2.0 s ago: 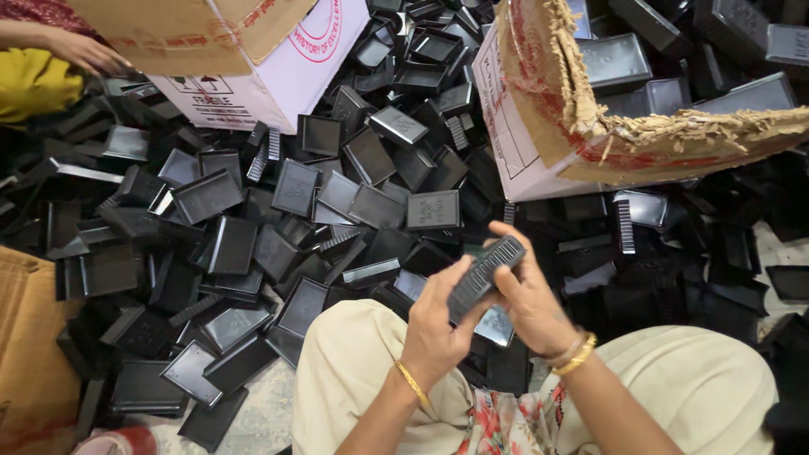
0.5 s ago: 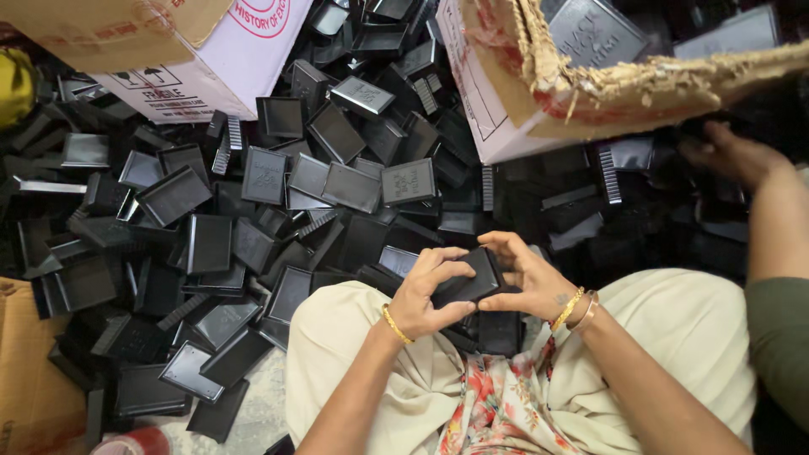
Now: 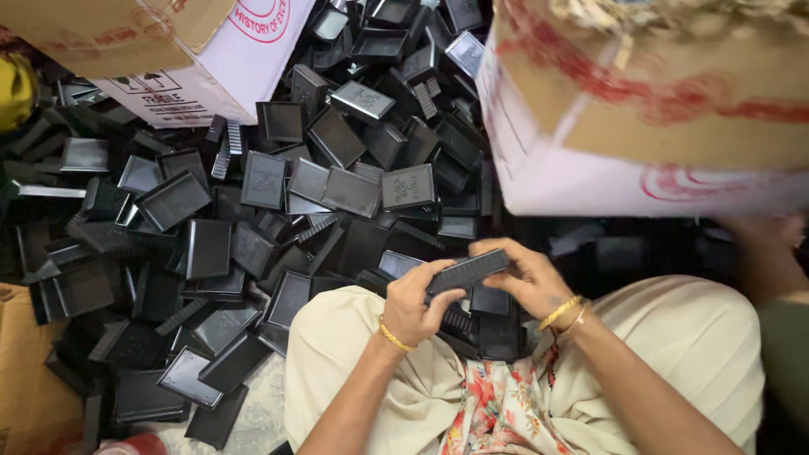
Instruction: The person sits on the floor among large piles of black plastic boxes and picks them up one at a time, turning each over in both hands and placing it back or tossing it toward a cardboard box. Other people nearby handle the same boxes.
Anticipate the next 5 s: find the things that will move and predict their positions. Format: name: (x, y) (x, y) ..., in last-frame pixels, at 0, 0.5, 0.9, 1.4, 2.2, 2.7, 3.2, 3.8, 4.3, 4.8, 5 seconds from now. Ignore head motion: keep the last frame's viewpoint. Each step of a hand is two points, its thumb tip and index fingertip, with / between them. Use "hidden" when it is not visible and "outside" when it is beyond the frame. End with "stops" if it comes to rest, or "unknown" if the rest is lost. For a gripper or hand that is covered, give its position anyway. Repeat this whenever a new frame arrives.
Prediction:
black ribbed plastic box: (468, 272) (417, 242) (419, 216) (423, 225) hidden hidden hidden hidden hidden hidden hidden
black embossed plastic box lid: (407, 187) (407, 187) (407, 187) (407, 187) (376, 177) (452, 241) hidden hidden hidden hidden hidden
black plastic box: hidden hidden hidden hidden (489, 237) (495, 219) (499, 226) (467, 237) (476, 237) (484, 236) (507, 269)
left hand: (460, 288)/(451, 259) (411, 240)/(406, 230) (413, 227)/(409, 218) (418, 248)/(410, 228) (377, 197)/(365, 185) (454, 256)/(435, 224) (427, 224)/(412, 212) (465, 243)/(457, 210) (473, 264)/(467, 224) (450, 245)/(449, 233) (432, 259)/(426, 236)
right hand: (485, 279)/(482, 250) (663, 51)/(685, 2) (642, 80)/(673, 31) (512, 215)/(541, 209) (492, 271)/(482, 231) (494, 240)/(510, 184) (496, 231)/(506, 190) (481, 244)/(474, 202) (491, 237)/(491, 187) (500, 233)/(495, 222) (500, 255)/(510, 228)

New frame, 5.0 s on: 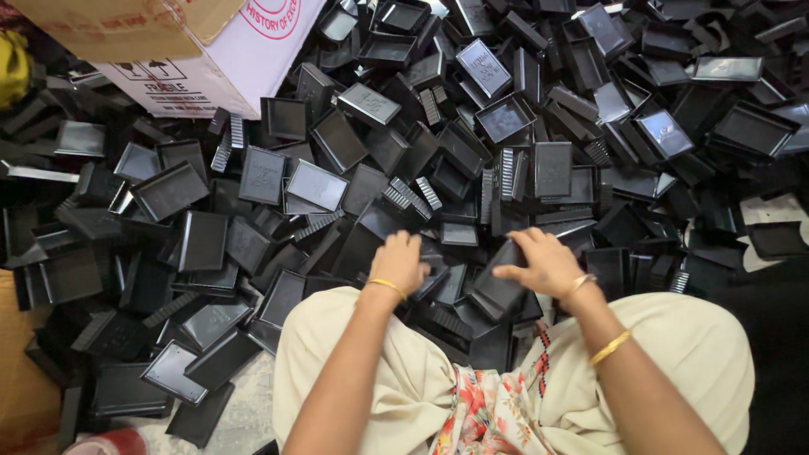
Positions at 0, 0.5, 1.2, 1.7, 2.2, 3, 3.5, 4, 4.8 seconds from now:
black ribbed plastic box: hidden hidden (466, 239) (469, 241) (470, 242) (481, 242) (498, 257) hidden hidden
left hand: (428, 265)/(422, 241) (403, 233)/(386, 219) (439, 263)/(450, 238) (456, 275)/(455, 239) (453, 275)/(454, 242) (459, 265)/(450, 233) (480, 282)/(469, 259) (493, 326)/(490, 278) (385, 235)/(356, 191)
right hand: (496, 264)/(507, 238) (443, 242)/(466, 230) (471, 264)/(475, 212) (477, 263)/(485, 200) (472, 275)/(485, 202) (511, 235)/(511, 217) (496, 272)/(515, 242) (663, 96)/(663, 50) (559, 121)/(585, 84)

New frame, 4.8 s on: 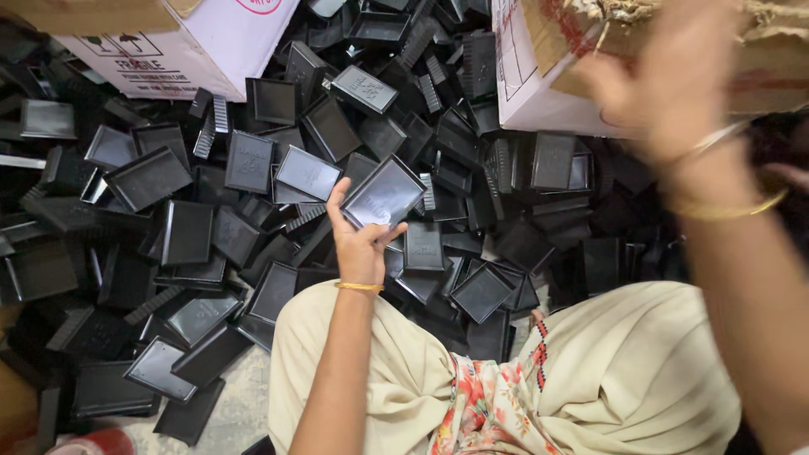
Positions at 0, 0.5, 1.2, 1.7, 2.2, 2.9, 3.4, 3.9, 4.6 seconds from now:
black ribbed plastic box tray: (383, 195) (356, 195) (568, 185) (585, 177) (578, 176) (562, 178) (466, 253) (471, 234) (473, 241)
black plastic box lid: hidden hidden hidden hidden hidden hidden (431, 238) (403, 211) (462, 245)
left hand: (380, 225)/(350, 179) (329, 210)/(325, 191) (473, 364)/(503, 338) (453, 265)/(467, 230) (423, 326)/(431, 273) (366, 281)/(361, 257) (440, 238)/(415, 228) (428, 240)/(403, 204) (484, 286)/(466, 234)
right hand: (562, 109)/(590, 71) (477, 243)/(485, 226) (578, 204)/(604, 185) (594, 194)/(624, 178) (585, 193)/(612, 175) (570, 196)/(596, 176) (463, 276)/(460, 228) (486, 242)/(489, 196) (502, 246)/(496, 184)

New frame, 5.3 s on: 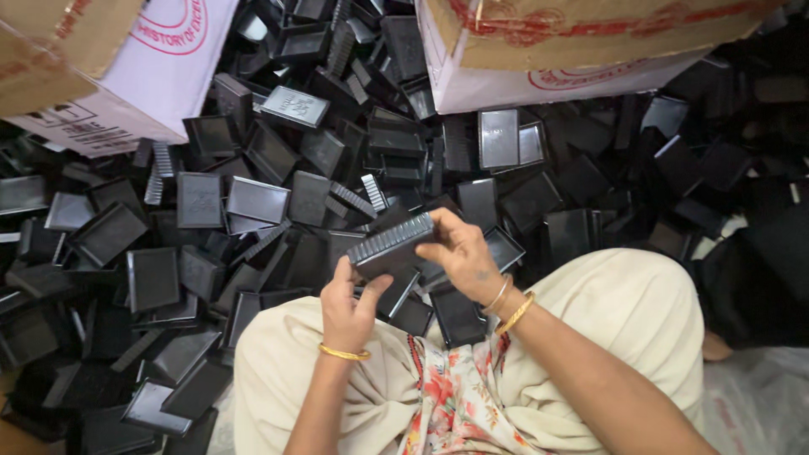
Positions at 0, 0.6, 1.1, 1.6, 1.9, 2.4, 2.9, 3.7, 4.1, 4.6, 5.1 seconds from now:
black ribbed plastic box tray: (392, 245) (534, 188) (588, 208) hidden hidden hidden hidden hidden hidden hidden hidden
black ribbed plastic box: hidden hidden (433, 272) (415, 247) (459, 289) (493, 207) (501, 204) (420, 245) (416, 239) (423, 224) hidden
left hand: (386, 277)/(374, 257) (459, 328)/(455, 297) (423, 273)/(417, 263) (411, 264)/(401, 243) (424, 274)/(424, 254) (382, 258)/(369, 230) (425, 305)/(426, 296) (433, 272)/(414, 241) (427, 270)/(409, 235) (414, 255)/(399, 230) (347, 228)/(339, 222)
right hand: (421, 246)/(418, 227) (555, 156)/(548, 149) (579, 186)/(589, 177) (521, 63)/(548, 6) (437, 250)/(414, 250) (521, 163)/(493, 166) (530, 157)/(502, 157) (440, 222)/(425, 208) (436, 234)/(424, 203) (449, 221)/(440, 194) (448, 134)/(460, 124)

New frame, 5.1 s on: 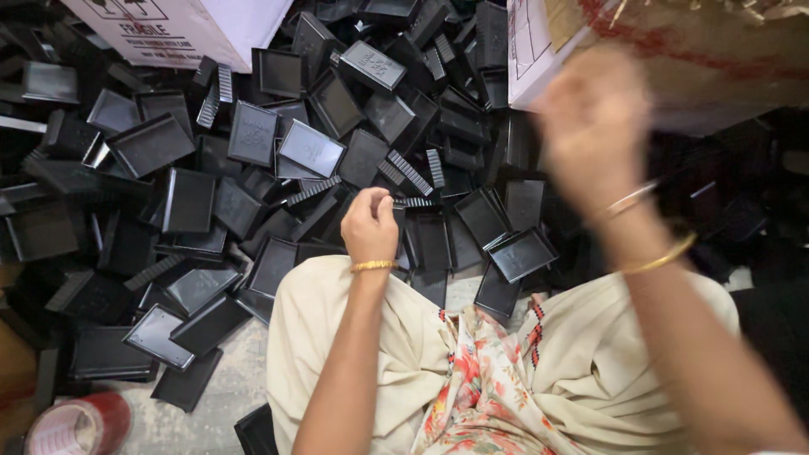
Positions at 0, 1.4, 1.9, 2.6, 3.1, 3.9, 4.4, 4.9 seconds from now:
black ribbed plastic box tray: hidden (551, 192) (533, 213) (522, 203) (489, 230) (467, 241) (476, 227) hidden
black plastic box lid: hidden hidden hidden (467, 187) (457, 239) (458, 243) hidden hidden
left hand: (391, 199)/(384, 191) (441, 167)/(431, 135) (475, 83)/(474, 64) (435, 163)/(445, 150) (460, 272)/(460, 220) (466, 271)/(474, 230) (458, 244)/(451, 214) (362, 153)/(356, 137)
right hand: (541, 126)/(556, 119) (538, 211)/(584, 180) (524, 222)/(565, 188) (503, 230)/(532, 173) (470, 278)/(477, 193) (473, 275)/(473, 196) (490, 229)/(489, 208) (510, 118)/(509, 96)

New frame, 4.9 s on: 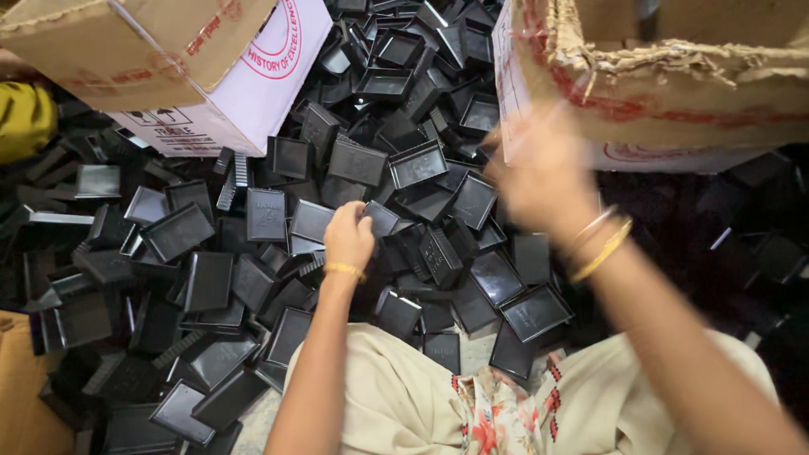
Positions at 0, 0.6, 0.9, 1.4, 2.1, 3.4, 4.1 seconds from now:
black ribbed plastic box tray: hidden hidden (567, 201) (579, 239) (592, 229) (509, 252) (495, 269)
black plastic box lid: hidden hidden hidden hidden hidden (442, 251) (474, 279)
left hand: (371, 217)/(364, 202) (431, 266)/(422, 243) (336, 234)/(335, 227) (313, 322)/(270, 326) (477, 224)/(477, 196) (446, 271)/(425, 256) (502, 310)/(475, 268)
right hand: (505, 182)/(501, 162) (478, 269)/(464, 243) (541, 236)/(559, 194) (589, 220)/(590, 214) (614, 202)/(610, 206) (507, 255)/(506, 227) (506, 291)/(491, 233)

